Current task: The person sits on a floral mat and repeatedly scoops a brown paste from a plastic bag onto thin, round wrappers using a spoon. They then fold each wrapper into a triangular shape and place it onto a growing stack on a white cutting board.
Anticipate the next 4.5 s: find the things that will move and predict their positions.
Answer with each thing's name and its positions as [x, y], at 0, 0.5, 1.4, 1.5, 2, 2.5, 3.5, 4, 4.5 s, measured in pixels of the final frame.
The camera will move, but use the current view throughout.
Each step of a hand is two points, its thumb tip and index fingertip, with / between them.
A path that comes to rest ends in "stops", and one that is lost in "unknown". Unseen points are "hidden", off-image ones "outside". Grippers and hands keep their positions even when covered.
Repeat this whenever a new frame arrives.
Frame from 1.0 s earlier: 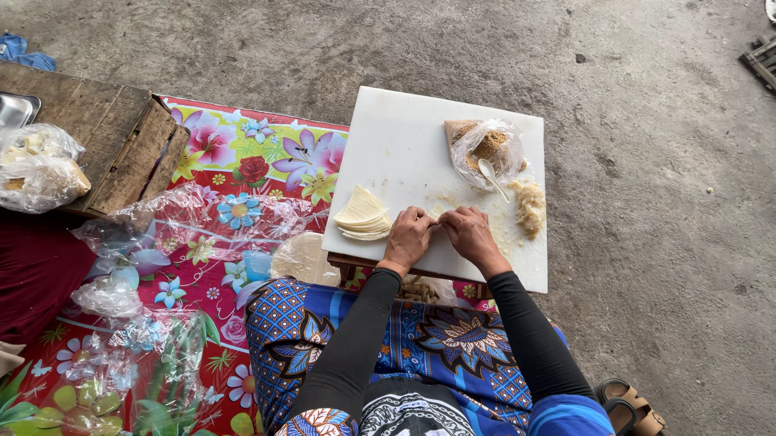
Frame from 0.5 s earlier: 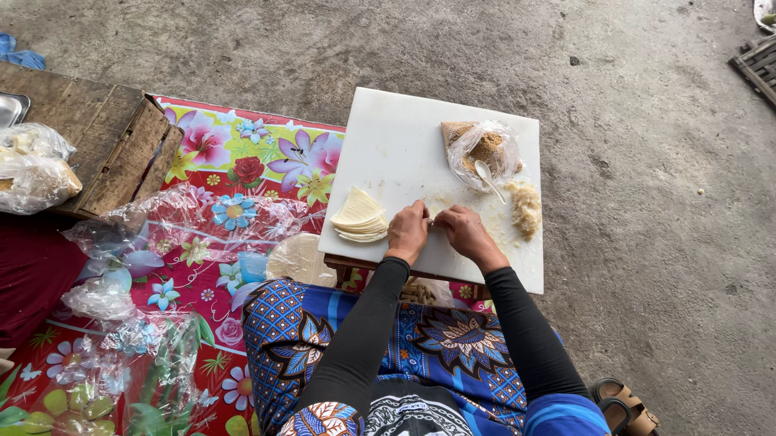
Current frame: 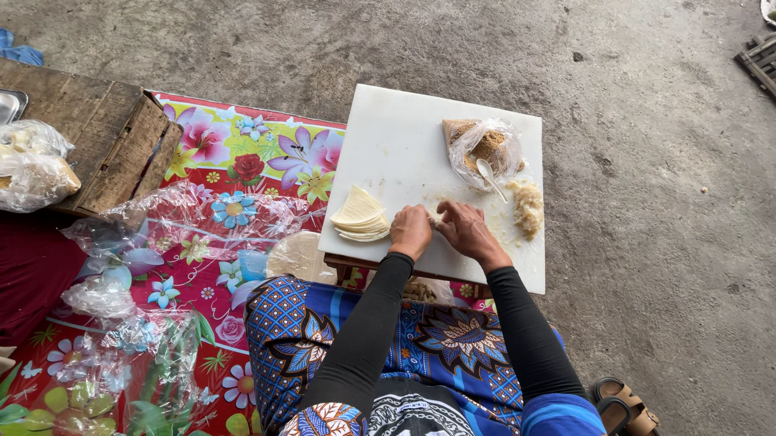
thin rolled pastry wrapper: [434, 220] [434, 217] [431, 210] [433, 213] [434, 199] [441, 207] hidden hidden hidden
left hand: [431, 218]/[427, 217] [428, 220]/[425, 216] [429, 213]/[421, 211] [428, 210]/[419, 208] [425, 192]/[418, 182] [429, 225]/[427, 216] [356, 273]/[354, 271] [340, 252]/[339, 245] [366, 240]/[359, 231]
right hand: [441, 227]/[441, 218] [442, 220]/[441, 212] [444, 214]/[439, 208] [447, 219]/[440, 207] [450, 207]/[438, 185] [442, 212]/[445, 204] [629, 361]/[630, 353] [573, 360]/[565, 354] [566, 371]/[552, 365]

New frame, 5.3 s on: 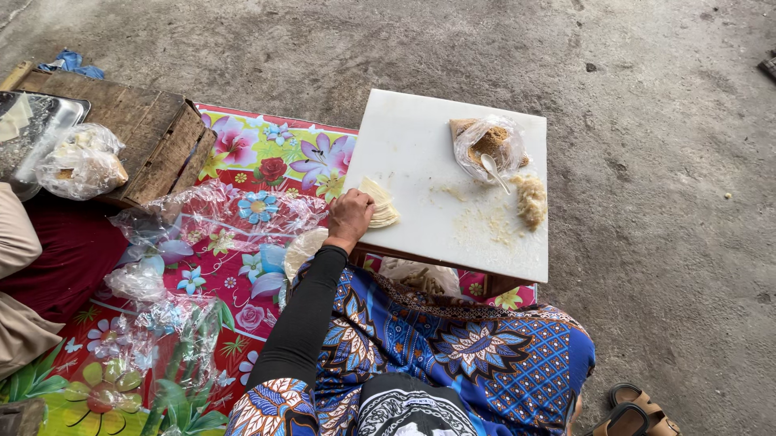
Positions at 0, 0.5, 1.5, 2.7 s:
thin triangular pastry wrapper: [375, 196] [376, 200] [436, 219] [429, 224]
left hand: [374, 207]/[371, 204] [371, 184]/[367, 182] [423, 229]/[420, 224] [426, 236]/[420, 227]
right hand: [590, 375]/[569, 364] [604, 381]/[588, 374] [526, 239]/[525, 223] [450, 231]/[433, 207]

